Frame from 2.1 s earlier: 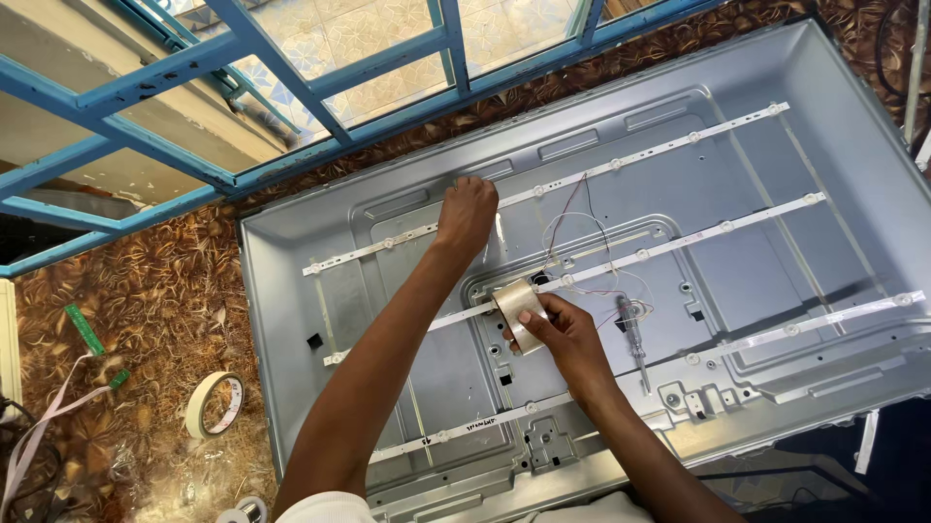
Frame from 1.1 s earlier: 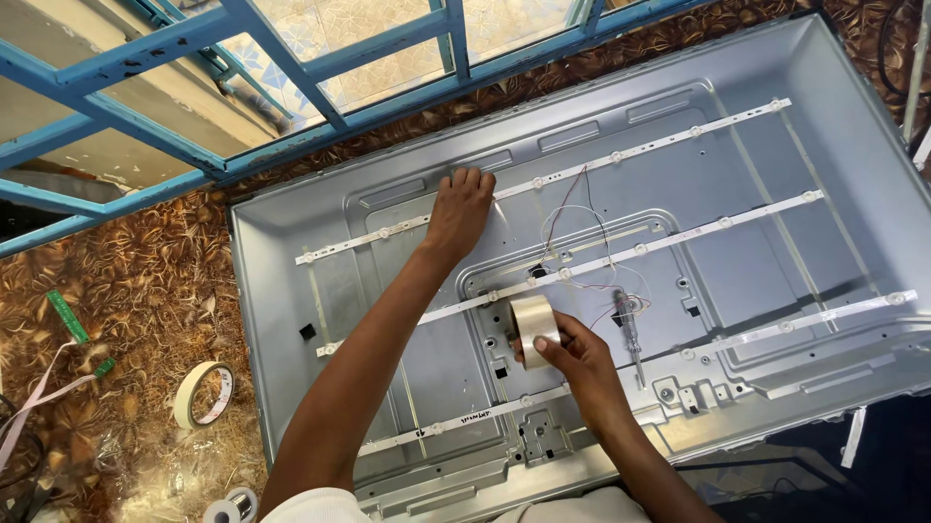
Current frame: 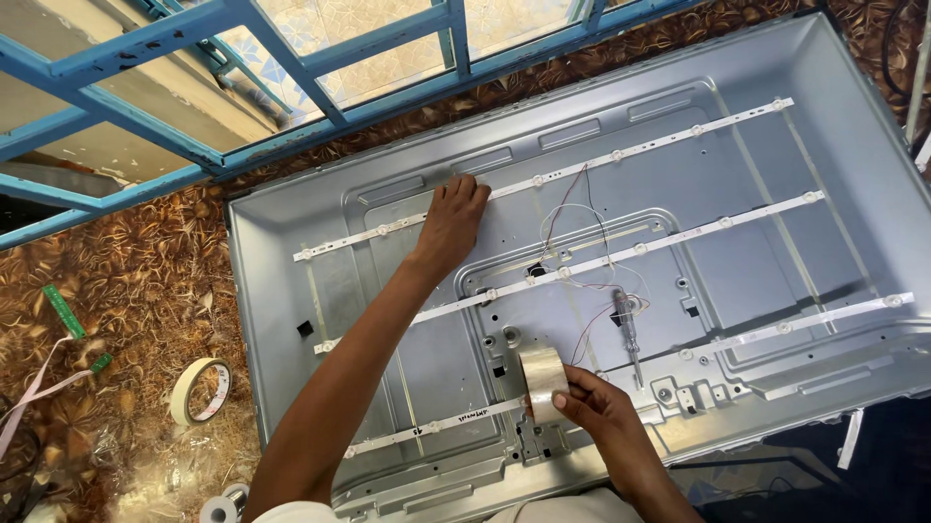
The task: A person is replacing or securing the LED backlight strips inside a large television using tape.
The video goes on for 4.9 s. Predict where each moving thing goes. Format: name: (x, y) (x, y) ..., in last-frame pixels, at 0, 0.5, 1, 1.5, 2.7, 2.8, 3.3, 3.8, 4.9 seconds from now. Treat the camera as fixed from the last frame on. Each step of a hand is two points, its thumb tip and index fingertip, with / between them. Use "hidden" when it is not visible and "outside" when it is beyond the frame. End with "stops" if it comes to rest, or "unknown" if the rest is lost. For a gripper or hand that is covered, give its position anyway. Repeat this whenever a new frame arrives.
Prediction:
roll of clear packing tape: (544, 384) (543, 384) (543, 384) (543, 382) (539, 383) (539, 383) (543, 380) (562, 415) (555, 414)
left hand: (455, 215)/(482, 200) (470, 255)/(498, 220) (488, 283)/(501, 238) (489, 289)/(502, 269) (507, 286)/(514, 267) (508, 287)/(514, 267) (511, 279)/(514, 267) (507, 278)/(515, 265) (492, 314)/(519, 270)
right hand: (555, 398)/(543, 366) (554, 395)/(543, 363) (555, 395)/(544, 364) (555, 391)/(544, 361) (538, 406)/(525, 401) (538, 406)/(524, 398) (542, 397)/(528, 377) (565, 418)/(552, 391) (557, 416)/(538, 400)

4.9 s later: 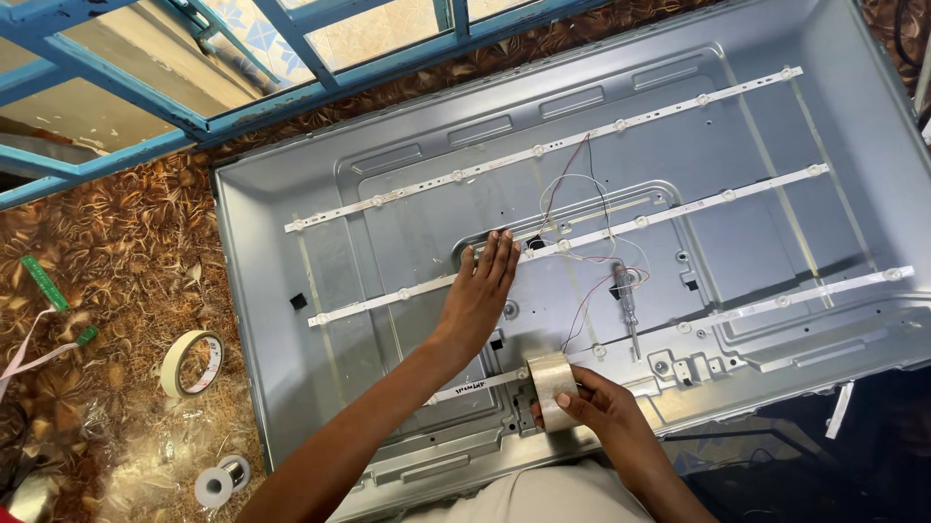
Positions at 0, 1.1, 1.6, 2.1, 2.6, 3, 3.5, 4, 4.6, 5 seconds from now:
roll of clear packing tape: (554, 391) (562, 391) (567, 408) stops
left hand: (489, 291)/(518, 247) (485, 295)/(521, 255) (477, 294)/(520, 256) (483, 308)/(509, 273) (490, 276)/(504, 276) (491, 289)/(507, 275) (509, 268)/(521, 274) (493, 287)/(502, 272) (503, 279)/(516, 265) (510, 265)/(513, 267)
right hand: (556, 393)/(537, 377) (570, 417)/(570, 423) (570, 416)/(571, 423) (567, 416)/(573, 428) (567, 417)/(568, 424) (567, 415)/(571, 426) (565, 414)/(582, 432) (569, 415)/(567, 421) (562, 411)/(563, 419) (564, 410)/(558, 412)

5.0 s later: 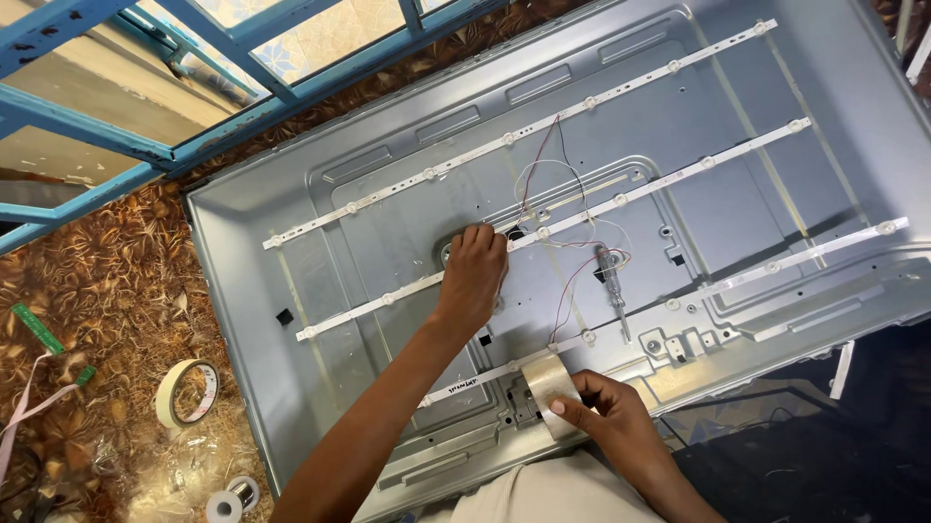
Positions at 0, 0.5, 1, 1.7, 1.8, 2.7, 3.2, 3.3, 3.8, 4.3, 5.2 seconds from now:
roll of clear packing tape: (554, 395) (556, 394) (557, 397) (550, 394) (550, 393) (563, 405) (578, 434) (579, 433) (579, 431) (581, 432) (588, 439)
left hand: (491, 257)/(494, 260) (480, 271)/(492, 257) (470, 291)/(492, 265) (471, 315)/(516, 282) (472, 321)/(520, 287) (478, 333)/(529, 310) (494, 337)/(530, 311) (493, 342)/(529, 315) (498, 351)/(529, 318) (482, 346)/(513, 312) (475, 323)/(509, 293)
right hand: (552, 401)/(548, 402) (554, 400)/(552, 401) (555, 403)/(545, 398) (553, 400)/(542, 393) (553, 397)/(541, 392) (568, 434)/(558, 424) (573, 426)/(589, 445) (574, 424)/(575, 435) (574, 419)/(566, 417) (577, 417)/(572, 422) (594, 431)/(583, 422)

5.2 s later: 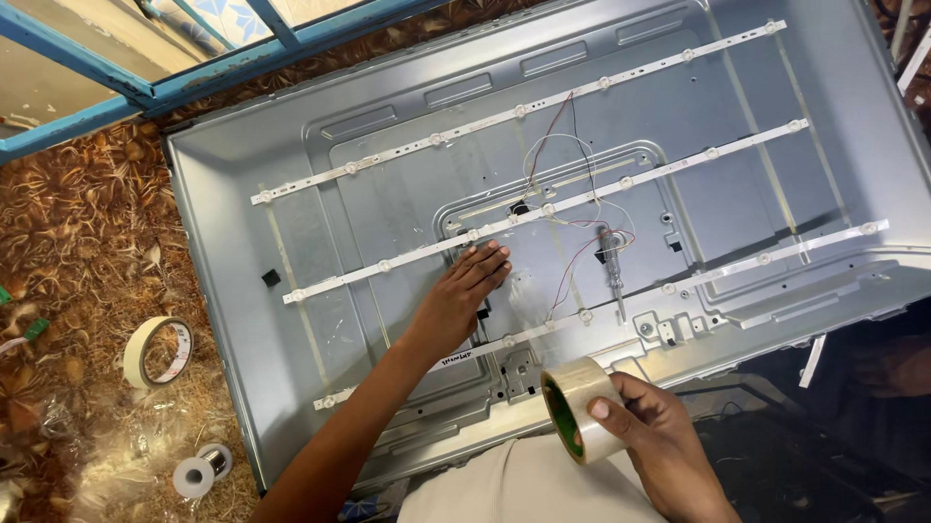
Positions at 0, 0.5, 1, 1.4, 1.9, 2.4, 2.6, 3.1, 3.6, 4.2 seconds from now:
roll of clear packing tape: (585, 411) (581, 420) (589, 410) (584, 422) (578, 432) (580, 430) (582, 428) stops
left hand: (472, 294)/(511, 265) (518, 307)/(530, 282) (482, 285)/(511, 268) (482, 288)/(510, 269) (508, 306)/(540, 293) (504, 322)/(537, 297) (507, 336)/(536, 297) (507, 341)/(536, 296) (526, 324)/(538, 299) (523, 358)/(542, 325)
right hand: (593, 403)/(580, 395) (584, 406)/(583, 412) (599, 396)/(581, 389) (589, 408)/(585, 416) (580, 415)/(569, 421) (577, 409)/(572, 413) (577, 404)/(566, 402) (571, 381)/(567, 389) (583, 396)/(564, 412) (574, 389)/(562, 405)

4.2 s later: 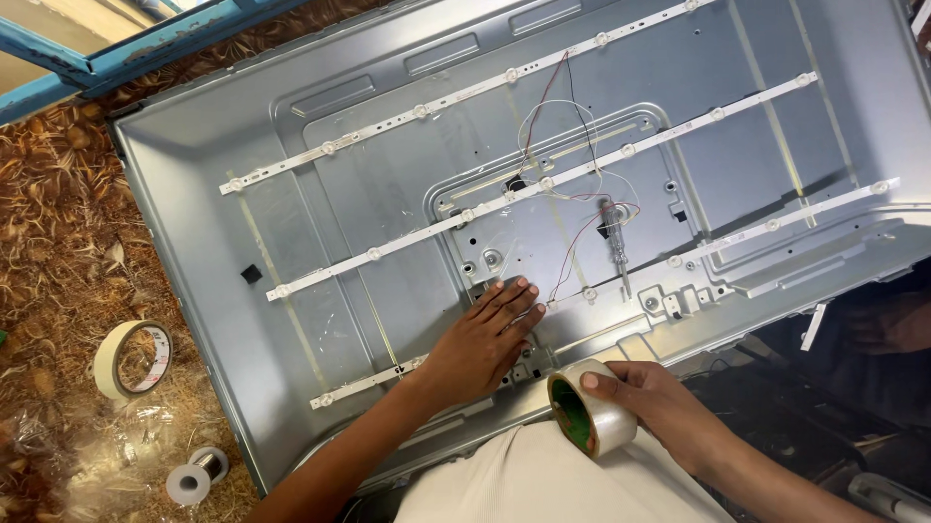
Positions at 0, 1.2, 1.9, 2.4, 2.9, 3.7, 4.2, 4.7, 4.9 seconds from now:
left hand: (526, 346)/(544, 309) (507, 363)/(536, 309) (509, 349)/(529, 315) (530, 318)/(519, 319) (502, 328)/(521, 328) (512, 338)/(534, 322) (550, 314)/(542, 319) (528, 329)/(526, 331) (539, 323)/(527, 333)
right hand: (583, 377)/(569, 392) (590, 374)/(566, 379) (601, 379)/(574, 379) (598, 381)/(568, 377) (597, 383)/(568, 377) (591, 386)/(589, 364) (585, 391)/(616, 405) (590, 395)/(593, 411) (588, 395)/(571, 398)

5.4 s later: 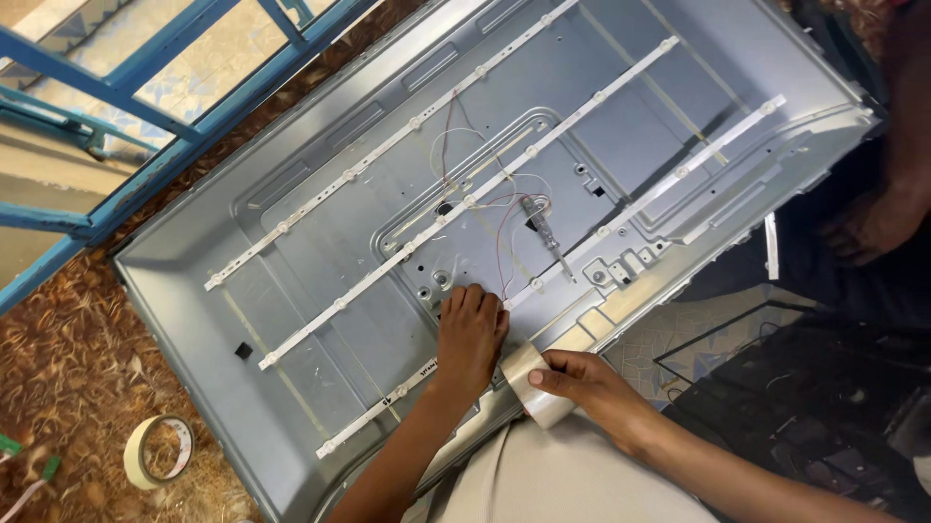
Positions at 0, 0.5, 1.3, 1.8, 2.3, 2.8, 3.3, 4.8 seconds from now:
left hand: (499, 310)/(493, 318) (491, 323)/(485, 331) (482, 330)/(484, 326) (499, 321)/(492, 318) (490, 329)/(481, 315) (507, 315)/(481, 312) (489, 322)/(480, 313) unknown
right hand: (529, 373)/(544, 391) (539, 368)/(541, 385) (536, 374)/(563, 391) (530, 372)/(553, 391) stops

